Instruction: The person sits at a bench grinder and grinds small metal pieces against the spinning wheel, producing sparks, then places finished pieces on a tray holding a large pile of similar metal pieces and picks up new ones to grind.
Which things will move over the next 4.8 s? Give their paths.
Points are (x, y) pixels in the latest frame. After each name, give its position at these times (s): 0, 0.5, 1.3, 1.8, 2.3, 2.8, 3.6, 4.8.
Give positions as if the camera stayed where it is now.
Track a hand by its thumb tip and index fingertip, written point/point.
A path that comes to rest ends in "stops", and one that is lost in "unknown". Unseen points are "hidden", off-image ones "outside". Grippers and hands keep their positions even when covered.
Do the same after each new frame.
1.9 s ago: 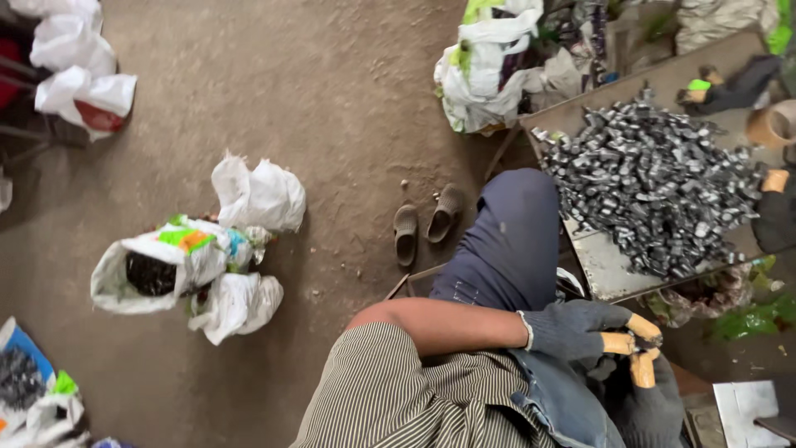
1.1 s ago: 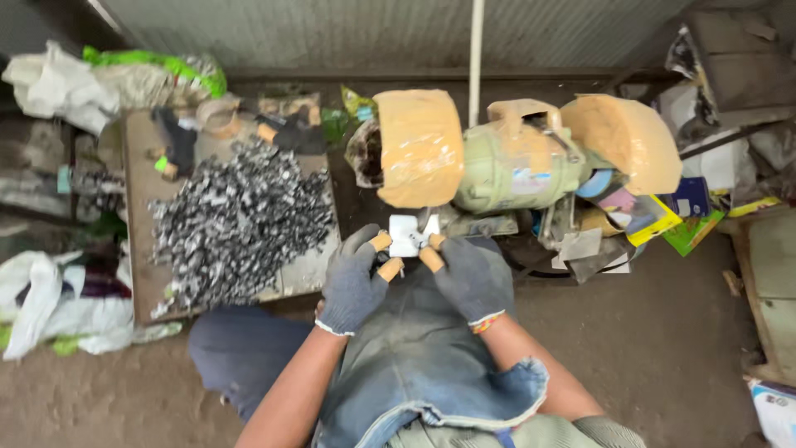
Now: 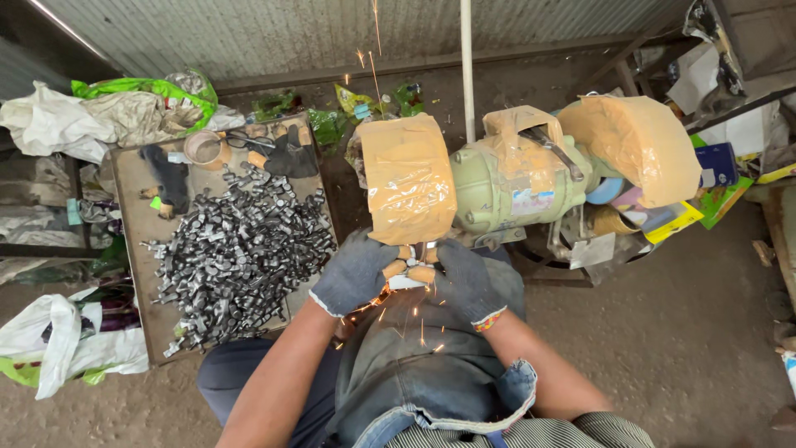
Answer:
small metal piece: (415, 260) (424, 320) hidden hidden hidden hidden hidden hidden
small metal piece: hidden hidden (420, 323) (433, 252) (429, 243) (416, 242) hidden hidden
left hand: (399, 268)/(404, 257) (403, 341)/(405, 318) (410, 337)/(412, 321) (427, 255)/(422, 236) (410, 252)/(414, 240) (403, 248)/(406, 239) (355, 304)/(359, 290) (413, 303)/(408, 286)
right hand: (417, 276)/(422, 259) (427, 327)/(433, 304) (423, 340)/(418, 317) (435, 267)/(443, 248) (436, 261)/(431, 240) (420, 257)/(423, 237) (414, 313)/(420, 298) (433, 313)/(438, 293)

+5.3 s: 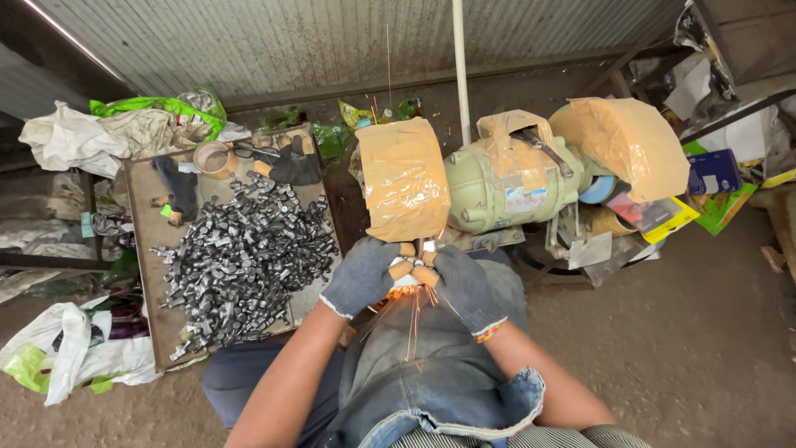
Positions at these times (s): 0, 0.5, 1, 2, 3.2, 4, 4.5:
small metal piece: (417, 260) (407, 259) (410, 311) hidden hidden hidden hidden
small metal piece: hidden hidden hidden (413, 284) (404, 261) hidden hidden
left hand: (406, 265)/(405, 253) (389, 263)/(397, 251) (397, 333)/(393, 306) (396, 302)/(379, 270) (386, 268)/(391, 257) (313, 300)/(299, 288) (304, 304)/(300, 290)
right hand: (418, 279)/(421, 262) (410, 269)/(422, 254) (414, 319)/(424, 306) (419, 305)/(426, 283) (405, 276)/(413, 257) (411, 326)/(416, 311) (417, 347)/(424, 329)

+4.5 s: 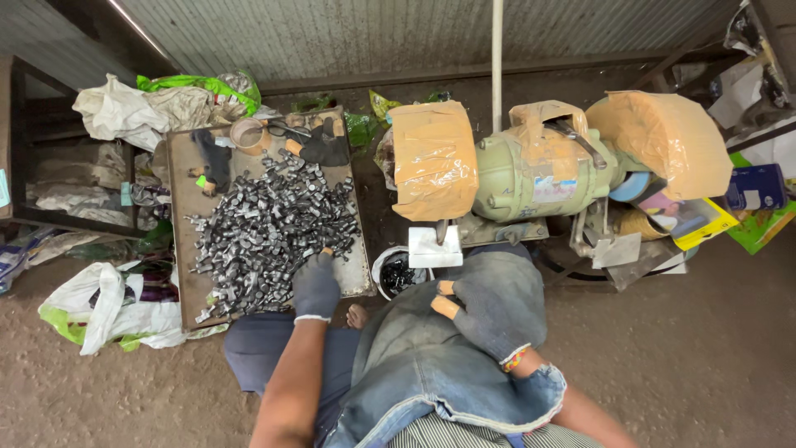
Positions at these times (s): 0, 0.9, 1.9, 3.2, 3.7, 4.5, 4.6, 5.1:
small metal piece: hidden (441, 231) (441, 281) hidden hidden hidden hidden hidden
small metal piece: hidden hidden hidden hidden (436, 255) (435, 231) (432, 230) (432, 276)
left hand: (329, 263)/(326, 250) (433, 235)/(430, 222) (411, 302)/(428, 282) (346, 283)/(335, 269) (428, 266)/(422, 240) (422, 235)/(421, 227) (420, 233)/(423, 225) (416, 288)/(416, 271)
right hand: (437, 305)/(445, 291) (442, 251)/(443, 233) (438, 292)/(452, 269) (422, 316)/(430, 298) (445, 267)/(452, 254) (433, 241)/(443, 228) (432, 243)/(443, 232) (432, 287)/(444, 275)

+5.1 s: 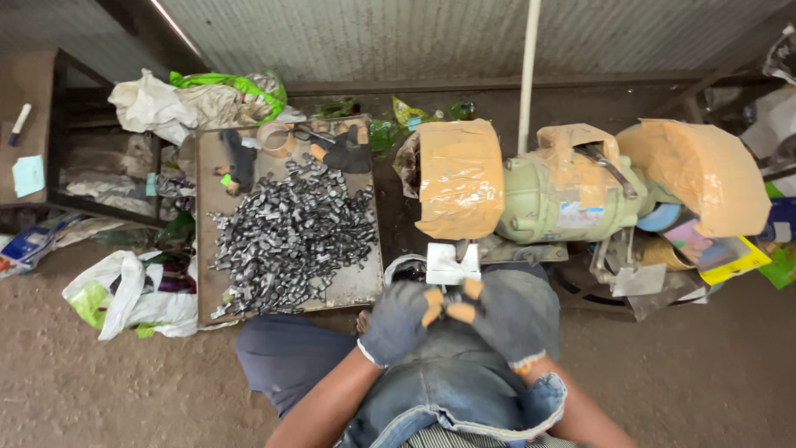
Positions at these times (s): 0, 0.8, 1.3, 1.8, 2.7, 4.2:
small metal piece: hidden (441, 320) (459, 265) (453, 254) hidden hidden
left hand: (435, 310)/(436, 293) (435, 317)/(437, 311) (455, 268)/(456, 250) (445, 260)/(450, 247) (388, 284)/(385, 265) (440, 289)/(441, 268)
right hand: (451, 311)/(464, 300) (438, 337)/(440, 306) (459, 278)/(469, 261) (452, 264)/(461, 253) (444, 319)/(449, 308) (450, 303)/(454, 287)

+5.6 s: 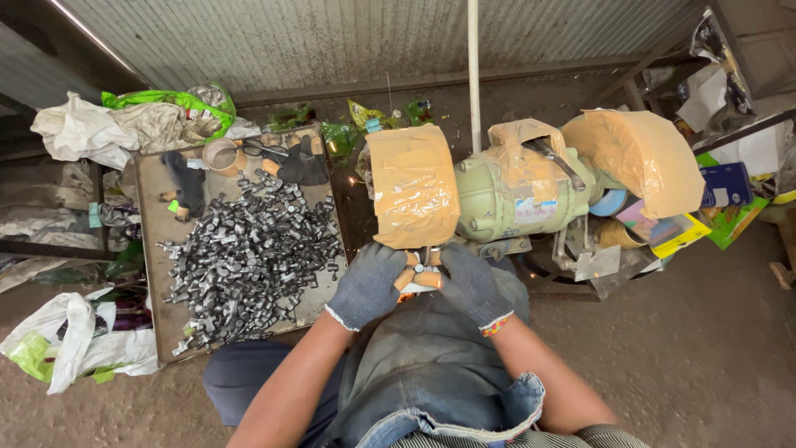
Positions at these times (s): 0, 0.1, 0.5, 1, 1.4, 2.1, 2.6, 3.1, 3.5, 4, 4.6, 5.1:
small metal piece: hidden hidden hidden hidden hidden hidden hidden hidden hidden hidden (413, 306) (418, 278)
left hand: (410, 276)/(410, 265) (407, 275)/(405, 264) (398, 287)/(396, 276) (310, 315)/(304, 299) (318, 318)/(310, 299) (413, 289)/(407, 268) (404, 276)/(408, 264) (399, 300)/(394, 287) (325, 313)/(315, 291) (312, 317)/(303, 294) (404, 324)/(396, 294) (407, 289)/(409, 275)
right hand: (421, 279)/(433, 262) (419, 280)/(430, 263) (411, 282)/(426, 267) (415, 331)/(421, 313) (406, 353)/(411, 335) (422, 295)/(433, 280) (415, 279)/(424, 265) (412, 297)/(430, 281) (414, 330)/(420, 315) (414, 350)/(421, 332) (422, 322)/(428, 307) (419, 291)/(425, 276)

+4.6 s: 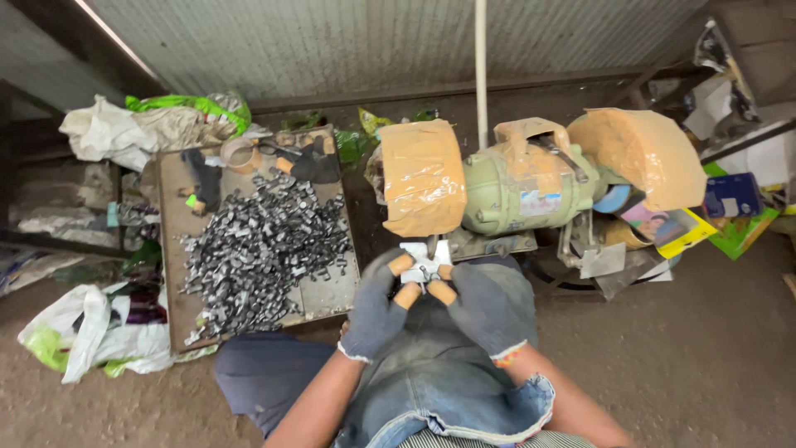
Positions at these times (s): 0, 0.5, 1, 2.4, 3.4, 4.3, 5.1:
small metal piece: (425, 273) (430, 251) (423, 247) hidden hidden hidden hidden
handful of small metal pieces: hidden hidden hidden hidden hidden (272, 279) (375, 321)
left hand: (417, 288)/(410, 260) (420, 259)/(421, 247) (407, 254)/(407, 243) (330, 281)/(328, 271) (331, 288)/(321, 278) (286, 257)/(279, 255) (361, 283)/(367, 288)
right hand: (434, 289)/(440, 276) (431, 264)/(437, 250) (421, 258)/(437, 247) (412, 326)/(419, 310) (420, 333)/(431, 314) (386, 336)/(394, 319) (405, 340)/(392, 313)

